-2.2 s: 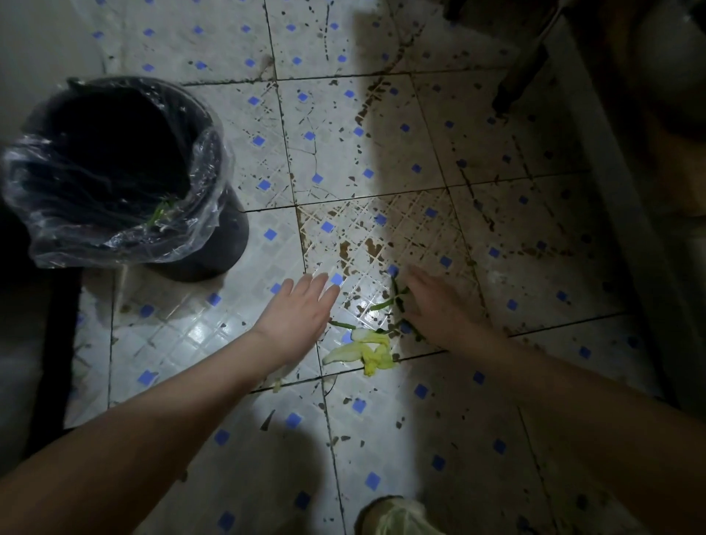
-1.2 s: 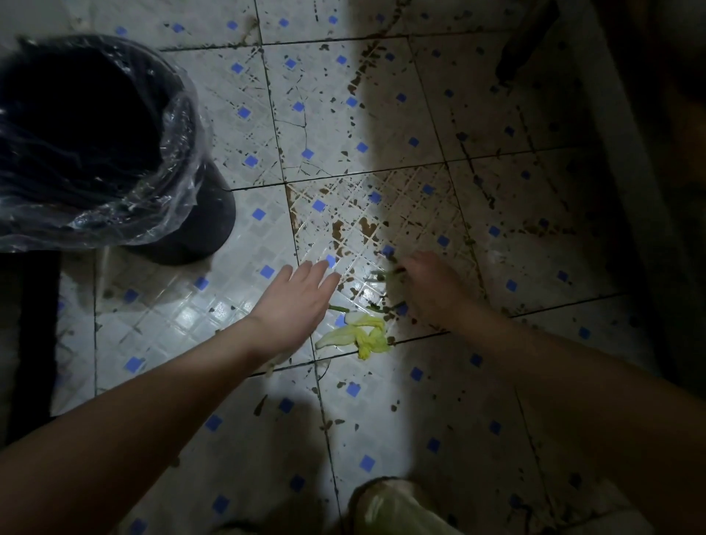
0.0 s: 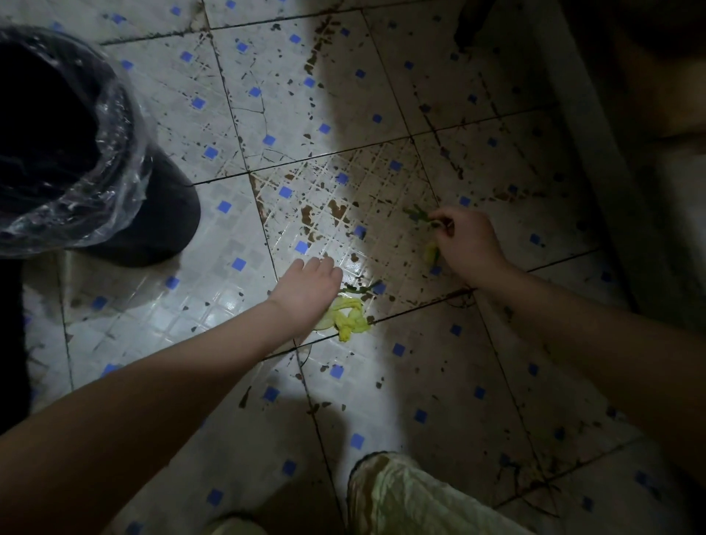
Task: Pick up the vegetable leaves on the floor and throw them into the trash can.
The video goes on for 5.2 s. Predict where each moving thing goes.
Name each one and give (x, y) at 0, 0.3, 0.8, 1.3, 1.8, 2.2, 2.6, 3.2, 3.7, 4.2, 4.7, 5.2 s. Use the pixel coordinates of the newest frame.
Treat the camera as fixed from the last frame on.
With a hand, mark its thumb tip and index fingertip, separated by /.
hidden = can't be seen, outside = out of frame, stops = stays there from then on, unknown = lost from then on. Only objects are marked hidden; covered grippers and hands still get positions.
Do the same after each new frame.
yellow-green vegetable leaf with stalk: (344, 317) (352, 321) (354, 323) (331, 299) (300, 270) (276, 254) (248, 227) (140, 169) (28, 126) (63, 188) (95, 188) (95, 188)
bunch of green vegetable stems: (428, 224) (444, 226) (444, 231) (434, 230) (404, 221) (380, 215) (339, 185) (224, 118) (146, 73) (36, 31) outside hidden
left hand: (312, 293)/(329, 272) (357, 306)/(361, 271) (345, 312)/(358, 291) (307, 296)/(327, 283) (279, 261)/(286, 254) (253, 252)/(262, 245) (204, 223)/(229, 216) (77, 182)/(77, 143) outside outside outside outside
right hand: (441, 224)/(429, 212) (455, 227)/(447, 215) (455, 233)/(446, 221) (445, 233)/(436, 221) (415, 226)/(405, 213) (393, 217)/(383, 211) (353, 189)/(342, 175) (244, 115)/(227, 107) (176, 74)/(157, 60) (77, 31)/(45, 14) (3, 38)/outside (4, 104)/outside

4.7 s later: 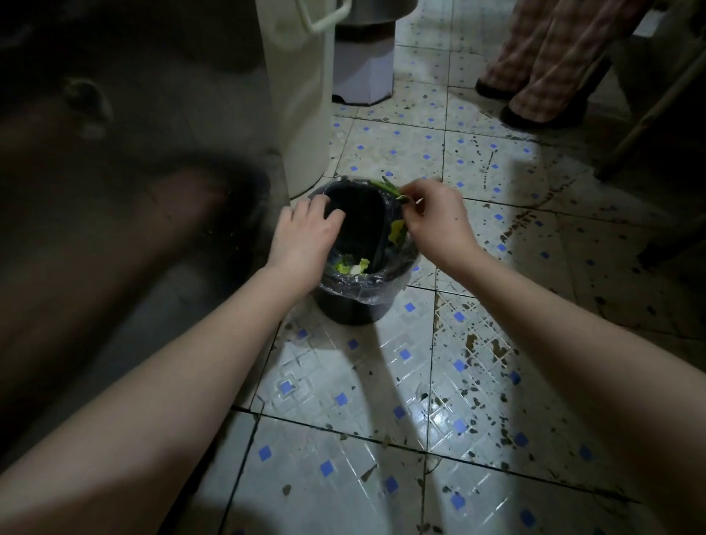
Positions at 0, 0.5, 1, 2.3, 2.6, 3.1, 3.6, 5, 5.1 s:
left hand: (317, 247)/(338, 204) (298, 250)/(311, 216) (343, 259)/(367, 224) (342, 433)/(372, 420) (345, 447)/(381, 434) (368, 439)/(397, 432) (346, 431)/(377, 421) (342, 425)/(349, 424) (363, 412)/(362, 410)
right hand: (410, 200)/(398, 189) (383, 223)/(382, 202) (429, 255)/(423, 237) (478, 452)/(459, 427) (467, 484)/(456, 441) (486, 481)/(464, 446) (468, 482)/(454, 436) (447, 408)/(426, 398) (444, 405)/(428, 398)

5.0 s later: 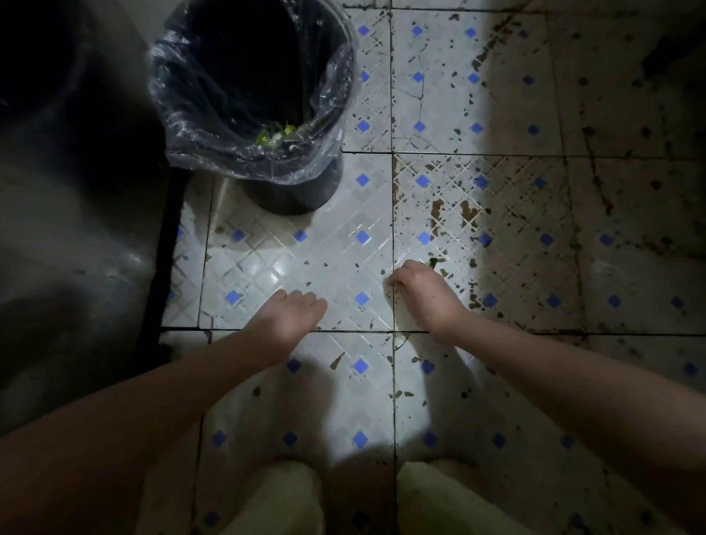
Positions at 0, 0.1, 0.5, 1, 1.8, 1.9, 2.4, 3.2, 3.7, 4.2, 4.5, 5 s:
left hand: (303, 323)/(311, 320) (322, 307)/(322, 304) (323, 299)/(324, 299) (338, 291)/(338, 293) (348, 287)/(348, 285) (347, 287)/(347, 286) (343, 288)/(344, 288) (337, 286)/(337, 286) (337, 288)/(337, 287) (336, 279)/(336, 276) (345, 247)/(344, 241) (303, 130)/(300, 118)
right hand: (412, 285)/(390, 279) (409, 283)/(392, 278) (407, 291)/(392, 290) (427, 275)/(413, 272) (420, 269)/(430, 267) (420, 269)/(428, 269) (417, 268)/(422, 274) (388, 290)/(395, 287) (399, 280)/(394, 286) (424, 264)/(412, 258) (438, 236)/(418, 226) (428, 137)/(422, 144)

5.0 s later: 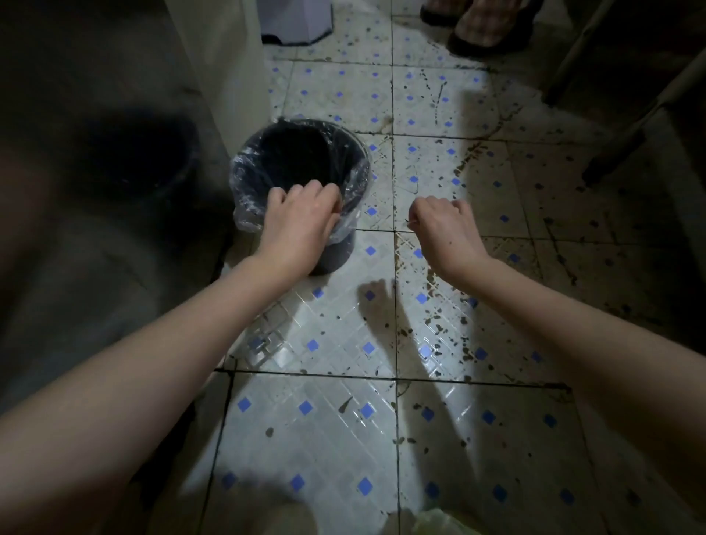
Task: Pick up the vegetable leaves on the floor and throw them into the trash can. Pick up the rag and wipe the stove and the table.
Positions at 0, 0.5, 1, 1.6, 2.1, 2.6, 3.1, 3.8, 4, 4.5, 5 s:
left hand: (336, 208)/(334, 201) (284, 187)/(299, 168) (262, 191)/(270, 170) (294, 190)/(296, 169) (333, 183)/(336, 168) (329, 105)/(328, 98) unknown
right hand: (420, 217)/(417, 221) (372, 175)/(367, 179) (339, 175)/(320, 158) (357, 180)/(350, 179) (417, 197)/(409, 185) (454, 163)/(433, 152) outside unknown

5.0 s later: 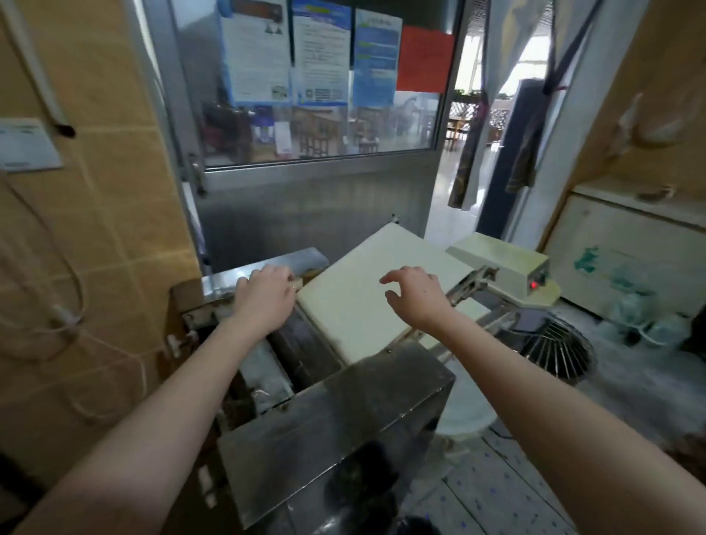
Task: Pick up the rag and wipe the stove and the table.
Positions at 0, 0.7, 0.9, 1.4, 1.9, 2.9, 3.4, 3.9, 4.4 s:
left hand: (291, 282)/(291, 275) outside outside outside unknown
right hand: (388, 287)/(380, 277) (86, 371)/(79, 363) outside outside outside unknown

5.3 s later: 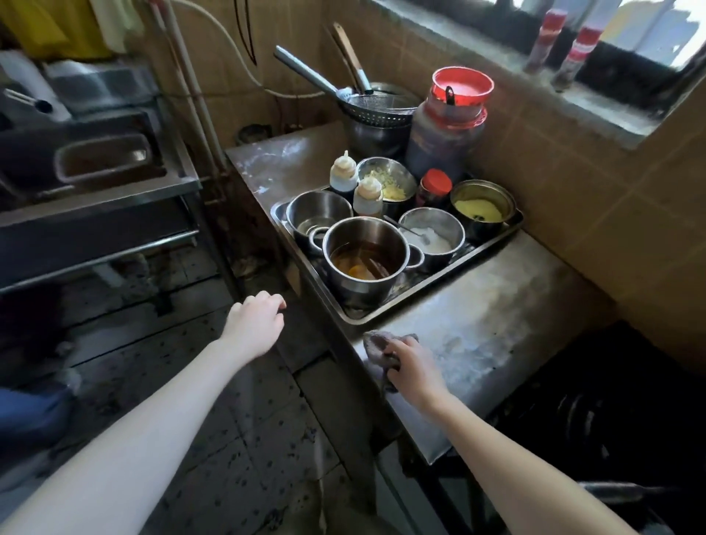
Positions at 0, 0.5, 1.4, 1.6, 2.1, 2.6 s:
gray rag: (386, 352) (283, 330) (138, 202) (123, 180) (114, 156) (126, 173)
left hand: (278, 309)/(281, 301) (176, 333)/(181, 323) (20, 242)/(30, 238) (13, 217)/(23, 216) (34, 175)/(40, 176) (36, 176)/(41, 177)
right hand: (393, 366)/(385, 349) (299, 343)/(285, 328) (155, 213)/(148, 200) (138, 191)/(132, 178) (127, 163)/(121, 154) (131, 181)/(130, 169)

